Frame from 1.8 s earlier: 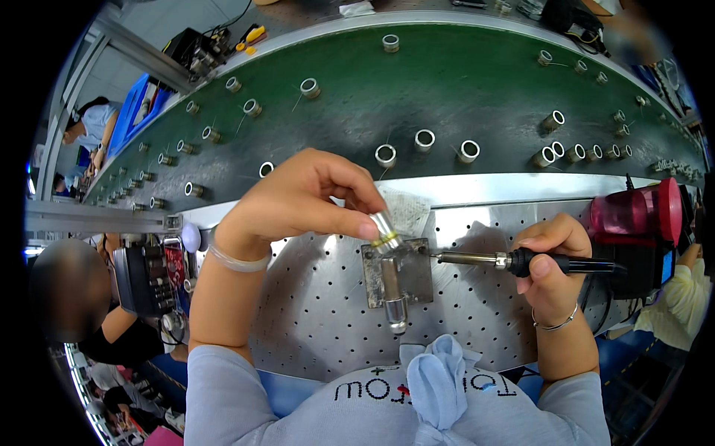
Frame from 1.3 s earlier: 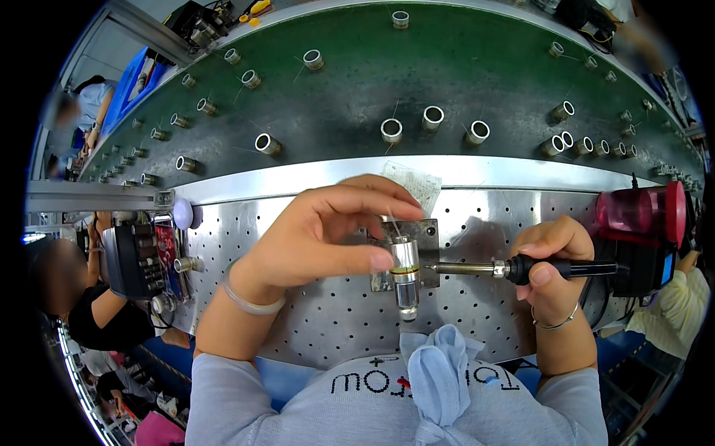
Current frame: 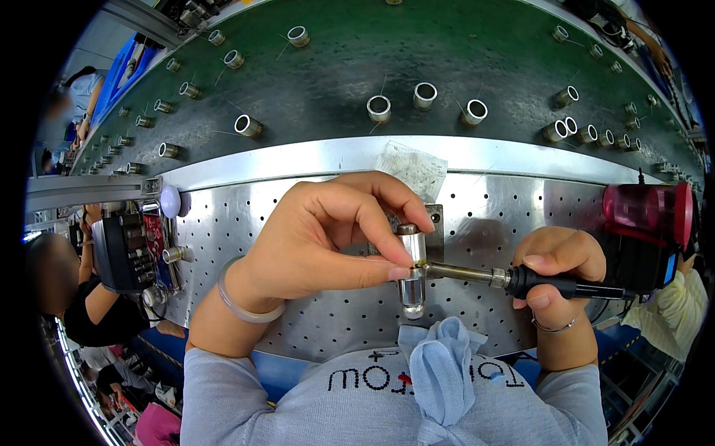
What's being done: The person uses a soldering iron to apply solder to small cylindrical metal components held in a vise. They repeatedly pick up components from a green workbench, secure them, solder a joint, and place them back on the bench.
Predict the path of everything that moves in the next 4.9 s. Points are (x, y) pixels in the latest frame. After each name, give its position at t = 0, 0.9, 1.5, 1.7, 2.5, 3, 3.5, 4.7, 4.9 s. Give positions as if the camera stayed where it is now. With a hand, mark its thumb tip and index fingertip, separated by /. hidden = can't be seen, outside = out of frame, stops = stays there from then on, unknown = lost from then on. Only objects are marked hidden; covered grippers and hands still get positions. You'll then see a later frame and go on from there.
black-handled soldering iron: (522, 282) (523, 276) (523, 274) (532, 268) (526, 271) (530, 263) (528, 269) stops
left hand: (400, 279)/(400, 260) (399, 276)/(410, 247) (405, 269)/(430, 217) (404, 270)/(430, 214) (407, 266)/(418, 223) (408, 265)/(421, 222) (406, 265)/(427, 222) stops
right hand: (516, 302)/(534, 267) (518, 293)/(536, 259) (519, 292)/(536, 260) (532, 284)/(548, 253) (524, 291)/(540, 253) (529, 280)/(545, 243) (525, 287)/(543, 252) stops

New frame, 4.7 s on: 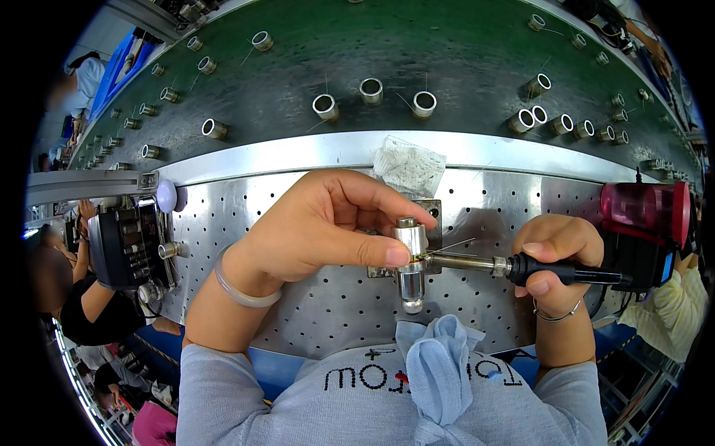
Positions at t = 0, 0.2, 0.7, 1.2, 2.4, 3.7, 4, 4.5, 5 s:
black-handled soldering iron: (522, 269) (522, 270) (523, 267) (534, 267) (536, 240) (532, 239) (529, 233) (534, 229) (542, 233)
small metal cylinder with wires: (411, 241) (411, 241) (412, 238) (413, 239) (159, 57) (172, 97) stops
small metal cylinder with wires: (371, 90) (371, 90) (371, 90) (371, 90) (371, 90) (332, 80) (255, 37) (247, 40) (247, 40)
small metal cylinder with wires: (423, 105) (423, 105) (423, 105) (423, 105) (423, 105) (423, 105) (423, 105) (423, 105) (388, 155)
left hand: (403, 261)/(424, 218) (404, 262)/(423, 218) (405, 264)/(426, 218) (400, 261)/(423, 218) (176, 59)/(166, 52) (328, 89)/(330, 68) (261, 43)/(261, 24) (363, 118)/(357, 83) (378, 159)/(390, 134)
right hand: (517, 284)/(534, 253) (515, 287)/(534, 256) (518, 285)/(536, 250) (531, 285)/(550, 248) (550, 250)/(552, 227) (538, 244)/(544, 225) (538, 238)/(540, 217) (536, 231)/(538, 215) (545, 234)/(549, 218)

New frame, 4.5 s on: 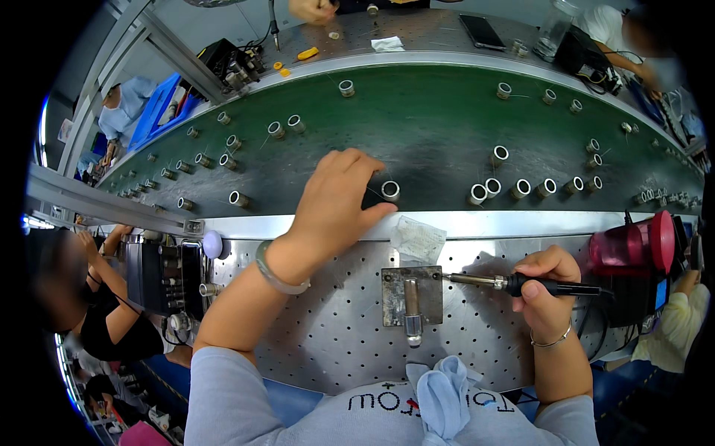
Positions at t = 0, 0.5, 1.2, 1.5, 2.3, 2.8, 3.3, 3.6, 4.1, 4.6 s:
black-handled soldering iron: (521, 284) (526, 286) (506, 308) (504, 311) (508, 312) (510, 311) (512, 310) (512, 313) (527, 303) (520, 308)
small metal cylinder with wires: (390, 192) (403, 234) (415, 293) (417, 292) (423, 292) (427, 292) stops
left hand: (387, 201)/(382, 173) (395, 237)/(405, 217) (410, 305)/(425, 275) (412, 314)/(413, 296) (416, 316)/(416, 300) (416, 311)/(428, 287) (420, 304)/(441, 267) (425, 309)/(446, 268) (407, 301)/(431, 249) (427, 303)/(444, 266)
right hand: (521, 285)/(525, 273) (528, 286)/(533, 273) (507, 315)/(516, 293) (502, 324)/(514, 295) (504, 329)/(517, 296) (507, 327)/(520, 297) (507, 327)/(520, 297) (507, 330)/(521, 299) (529, 316)/(541, 289) (519, 323)/(532, 293)

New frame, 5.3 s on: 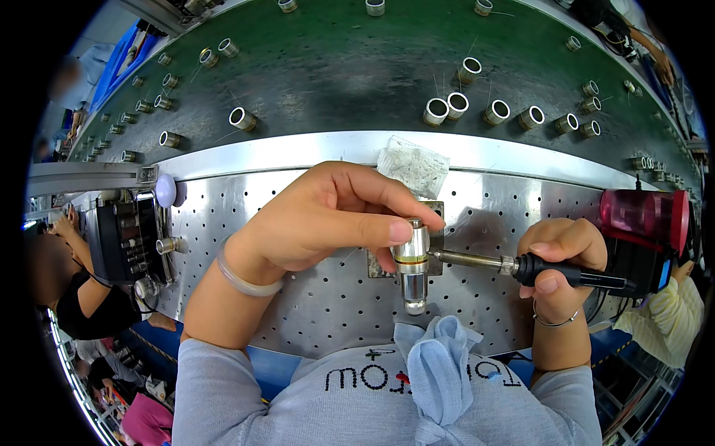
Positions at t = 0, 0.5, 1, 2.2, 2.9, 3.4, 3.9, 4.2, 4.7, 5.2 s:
black-handled soldering iron: (530, 269) (529, 274) (526, 274) (526, 274) (547, 259) (558, 248) (551, 244) (558, 241) (564, 245) (547, 260)
small metal cylinder with wires: (411, 243) (414, 242) (416, 241) (416, 240) (418, 238) (239, 72) (206, 79) (190, 83) stops
small metal cylinder with wires: (436, 111) (436, 111) (436, 111) (436, 111) (436, 111) (436, 111) (436, 111) (404, 98) (439, 130) (430, 239)
left hand: (410, 235)/(430, 222) (407, 266)/(434, 220) (409, 266)/(434, 221) (409, 263)/(430, 214) (408, 260)/(436, 212) (248, 83)/(245, 58) (236, 61)/(229, 30) (398, 109)/(402, 82) (397, 147)/(394, 134) (414, 246)/(443, 177)
right hand: (526, 288)/(543, 251) (521, 297)/(543, 256) (517, 297)/(538, 257) (517, 295)/(538, 259) (558, 266)/(563, 239) (575, 251)/(573, 233) (557, 246)/(559, 229) (561, 240)/(567, 226) (566, 246)/(574, 232) (551, 263)/(559, 244)

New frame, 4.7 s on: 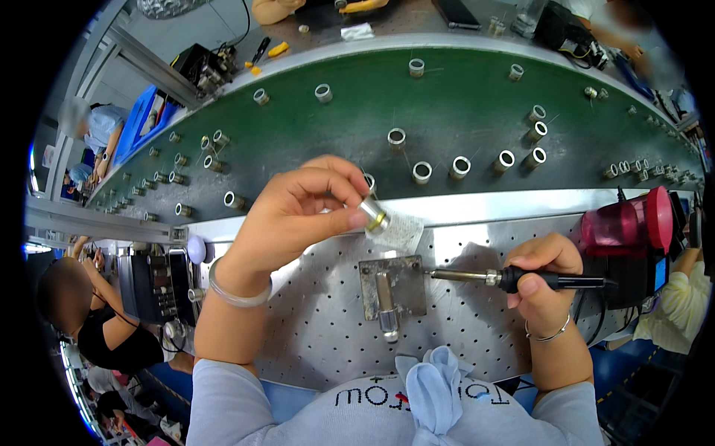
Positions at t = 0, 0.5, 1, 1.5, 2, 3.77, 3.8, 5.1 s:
black-handled soldering iron: (514, 279) (498, 294) (492, 296) (491, 301) (502, 299) (495, 298) stops
small metal cylinder with wires: (373, 214) (388, 287) (388, 287) (393, 287) (392, 288) (400, 284) (400, 284) (406, 283)
left hand: (361, 222)/(358, 213) (377, 294)/(406, 238) (373, 289)/(399, 221) (389, 300)/(405, 263) (393, 304)/(413, 269) (393, 310)/(391, 293) (394, 311)/(392, 293) (402, 304)/(418, 260)
right hand: (515, 280)/(524, 266) (499, 297)/(509, 279) (495, 307)/(505, 282) (493, 310)/(505, 286) (503, 316)/(513, 284) (493, 318)/(505, 284) (493, 318)/(505, 284) (495, 312)/(507, 285)

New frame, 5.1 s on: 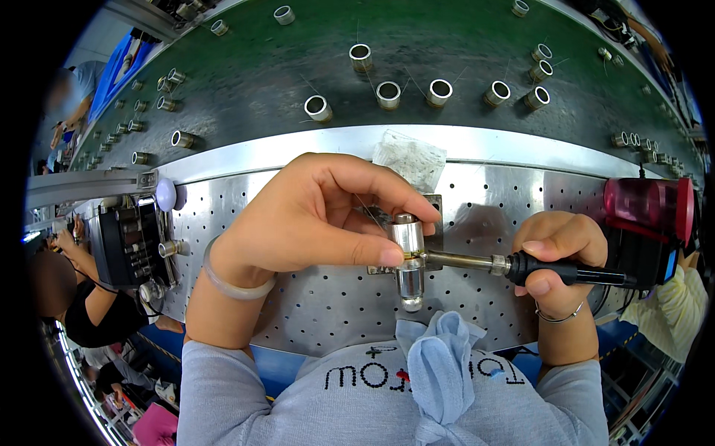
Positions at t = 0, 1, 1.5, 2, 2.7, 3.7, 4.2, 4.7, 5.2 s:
black-handled soldering iron: (522, 268) (531, 259) (534, 256) (531, 259) (532, 258) (536, 259) (537, 258) (568, 239) (556, 230)
small metal cylinder with wires: (409, 237) (418, 234) (419, 234) (421, 234) (419, 233) (428, 233) (430, 232) (392, 142) (190, 77)
left hand: (403, 267)/(426, 206) (409, 259)/(418, 212) (410, 254)/(420, 212) (410, 254)/(423, 211) (410, 260)/(426, 211) (418, 259)/(429, 213) (421, 254)/(435, 211) (386, 159)/(396, 108) (218, 65)/(205, 49)
right hand: (519, 284)/(537, 251) (530, 286)/(545, 239) (538, 278)/(550, 237) (527, 281)/(543, 242) (531, 281)/(544, 240) (534, 281)/(549, 242) (534, 277)/(549, 239) (584, 242)/(580, 222) (565, 232)/(567, 215)

